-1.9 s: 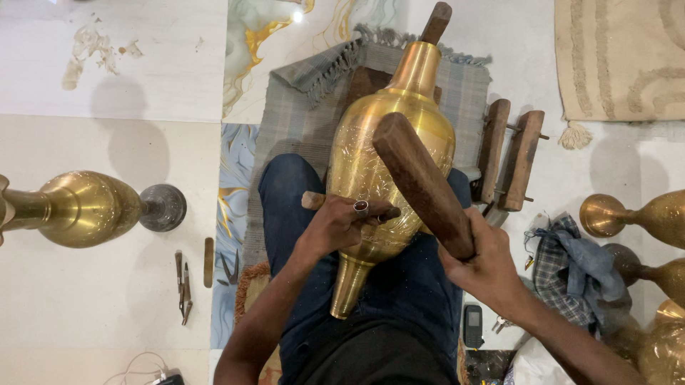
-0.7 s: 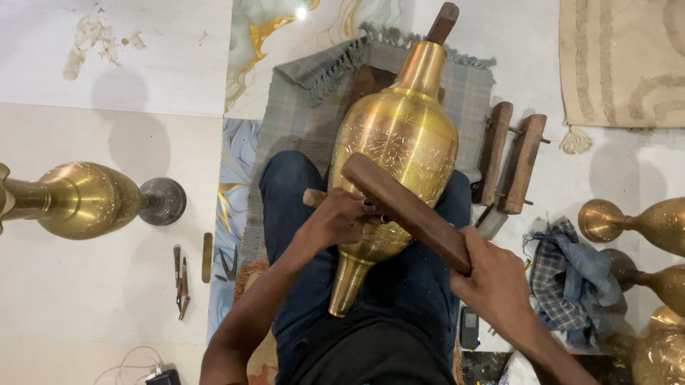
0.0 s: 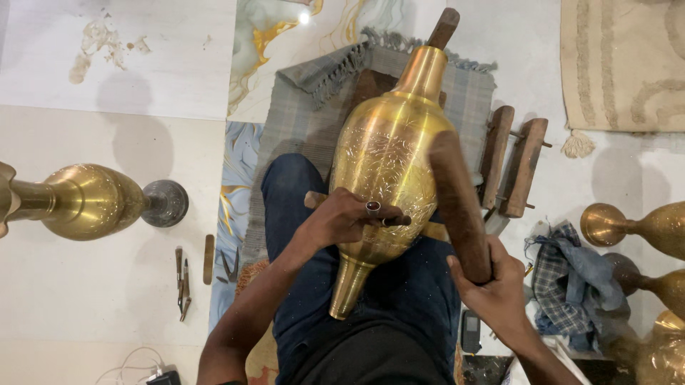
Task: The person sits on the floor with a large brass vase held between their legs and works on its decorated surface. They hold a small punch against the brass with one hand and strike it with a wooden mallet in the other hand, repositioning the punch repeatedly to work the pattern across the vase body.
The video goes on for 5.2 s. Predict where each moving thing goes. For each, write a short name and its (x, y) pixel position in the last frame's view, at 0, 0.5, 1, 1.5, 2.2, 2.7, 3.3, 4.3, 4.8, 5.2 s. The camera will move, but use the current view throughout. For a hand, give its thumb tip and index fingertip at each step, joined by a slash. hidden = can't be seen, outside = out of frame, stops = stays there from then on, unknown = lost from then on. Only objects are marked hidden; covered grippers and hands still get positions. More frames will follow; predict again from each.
wooden mallet: (460, 209) (433, 215) (444, 223) (433, 205) (398, 199) (415, 199) (447, 227) (445, 214) (446, 214) (433, 217)
small metal punch: (389, 222) (390, 223) (380, 209) (384, 217) (378, 218) (383, 219) (387, 203) (403, 218) stops
left hand: (363, 223)/(395, 207) (361, 222)/(383, 215) (375, 220)/(379, 200) (364, 221)/(387, 202) (364, 222)/(381, 213) (358, 221)/(387, 204) (380, 217)/(389, 194) (382, 223)/(411, 205) (382, 222)/(410, 209) (376, 224)/(410, 202)
right hand: (456, 259)/(473, 248) (452, 264)/(464, 243) (419, 279)/(432, 265) (432, 264)/(450, 240) (447, 259)/(450, 231) (450, 254)/(455, 227) (418, 281)/(427, 271) (467, 265)/(477, 247) stops

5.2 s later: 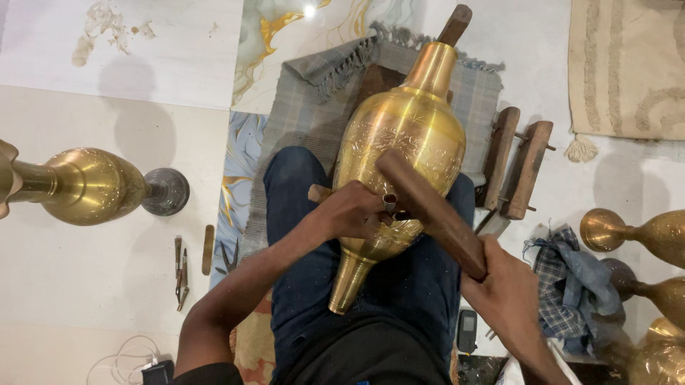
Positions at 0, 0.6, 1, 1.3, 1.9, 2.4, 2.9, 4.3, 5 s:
wooden mallet: (433, 216) (467, 200) (433, 192) (434, 190) (416, 196) (426, 190) (402, 201) (455, 228) (433, 209)
small metal punch: (400, 216) (392, 215) (390, 211) (388, 208) (385, 211) (390, 211) (377, 213) (393, 206) (397, 209)
left hand: (377, 221)/(412, 200) (370, 219)/(399, 201) (366, 210)/(394, 197) (368, 209)/(386, 200) (364, 213)/(389, 200) (365, 213)/(388, 201) (369, 210)/(389, 201) (371, 203)/(400, 197) (374, 206)/(405, 199)
right hand: (464, 268)/(476, 251) (451, 247)/(465, 236) (447, 247)/(459, 232) (442, 244)/(457, 233) (440, 249)/(451, 237) (446, 244)/(457, 226) (449, 255)/(452, 232) (425, 279)/(442, 268) (461, 262)/(472, 242)

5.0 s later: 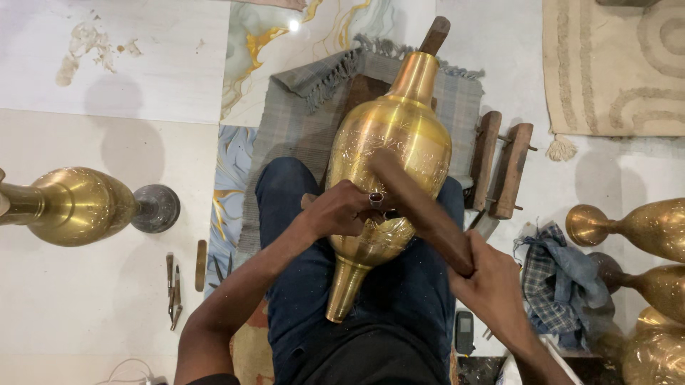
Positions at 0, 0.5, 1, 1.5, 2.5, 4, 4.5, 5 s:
wooden mallet: (424, 213) (419, 206) (433, 201) (447, 192) (473, 173) (371, 199) (363, 193) (344, 173)
small metal punch: (389, 215) (388, 214) (391, 214) (388, 214) (336, 174) (362, 227) (363, 224) (367, 209)
left hand: (366, 213)/(396, 204) (367, 215)/(390, 209) (369, 215)/(396, 203) (362, 216)/(394, 200) (352, 192)/(345, 169) (372, 216)/(369, 203) (373, 215)/(372, 202) (371, 216)/(365, 199)
right hand: (454, 263)/(464, 244) (454, 259)/(461, 239) (447, 248)/(462, 238) (449, 243)/(464, 234) (440, 231)/(455, 214) (447, 226)/(427, 195) (430, 236)/(427, 189) (439, 210)/(425, 176)

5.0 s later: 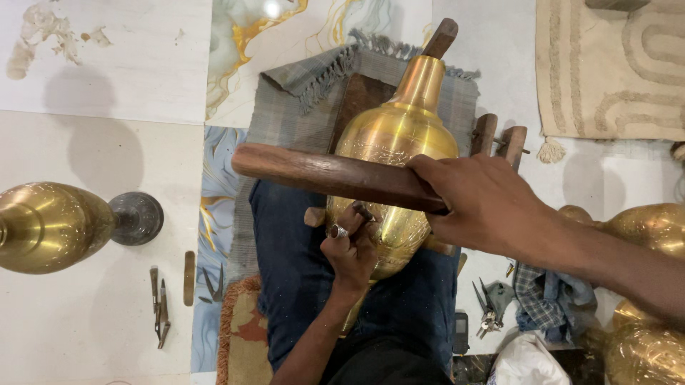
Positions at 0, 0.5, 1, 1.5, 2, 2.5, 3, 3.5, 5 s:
wooden mallet: (342, 179) (326, 172) (350, 200) (360, 200) (355, 197) (346, 182) (362, 201) (358, 195) (357, 206)
small metal punch: (362, 212) (362, 212) (360, 225) (359, 226) (362, 223) (370, 220) (367, 226) (372, 225) (366, 230)
left hand: (366, 218)/(360, 201) (361, 217)/(361, 205) (365, 218)/(361, 204) (364, 220)/(364, 209) (371, 223)/(368, 205) (361, 222)/(368, 208) (360, 218)/(370, 210) stops
right hand: (441, 217)/(426, 182) (425, 214)/(422, 183) (442, 224)/(417, 184) (439, 230)/(426, 192) (441, 231)/(424, 186) (434, 237)/(441, 207) (441, 242)/(439, 210) (434, 241)/(443, 206) (447, 240)/(438, 205)

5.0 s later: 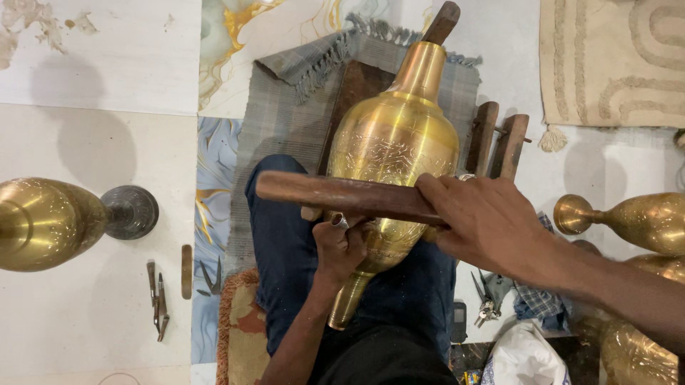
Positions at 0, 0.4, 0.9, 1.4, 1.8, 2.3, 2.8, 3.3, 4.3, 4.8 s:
wooden mallet: (355, 198) (359, 200) (354, 192) (360, 201) (365, 199) (459, 211) (396, 162) (368, 177) (380, 181) (388, 170)
small metal punch: (364, 221) (362, 223) (365, 218) (360, 224) (364, 222) (362, 202) (367, 205) (367, 208) (371, 205) (377, 205)
left hand: (359, 213)/(370, 204) (354, 218)/(367, 198) (361, 211)/(370, 198) (360, 208)/(373, 198) (360, 210)/(373, 194) (365, 216)/(369, 197) (359, 202)/(370, 185) (367, 202)/(379, 182) (370, 197)/(388, 178) (376, 201)/(393, 179)
right hand: (446, 232)/(437, 197) (436, 234)/(431, 194) (429, 236)/(434, 204) (440, 235)/(437, 202) (448, 234)/(443, 206) (425, 276)/(434, 263) (443, 240)/(445, 207) (449, 231)/(440, 188) (454, 235)/(446, 193) (456, 231)/(456, 195)

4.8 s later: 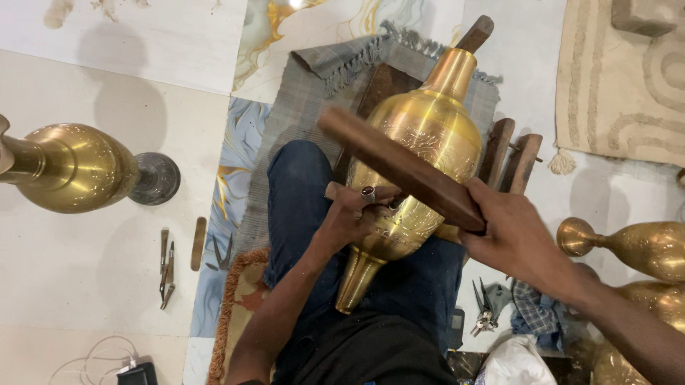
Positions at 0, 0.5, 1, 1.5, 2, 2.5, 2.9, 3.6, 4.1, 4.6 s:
wooden mallet: (405, 171) (428, 171) (421, 194) (445, 186) (421, 204) (430, 209) (432, 209) (443, 199) (412, 205) (409, 204)
left hand: (389, 200)/(409, 179) (396, 202)/(415, 182) (388, 200)/(400, 192) (382, 207)/(393, 202) (380, 214)/(377, 205) (378, 215)/(387, 201) (382, 209)/(402, 199) (374, 214)/(400, 199) (376, 212)/(395, 201) (370, 211)/(389, 199)
right hand: (465, 236)/(468, 202) (464, 239)/(472, 212) (471, 251)/(474, 224) (470, 249)/(478, 226) (473, 260)/(477, 229) (469, 258)/(476, 233) (469, 261)/(476, 235) (478, 260)/(482, 229) (465, 255)/(468, 226) (459, 254)/(463, 227)

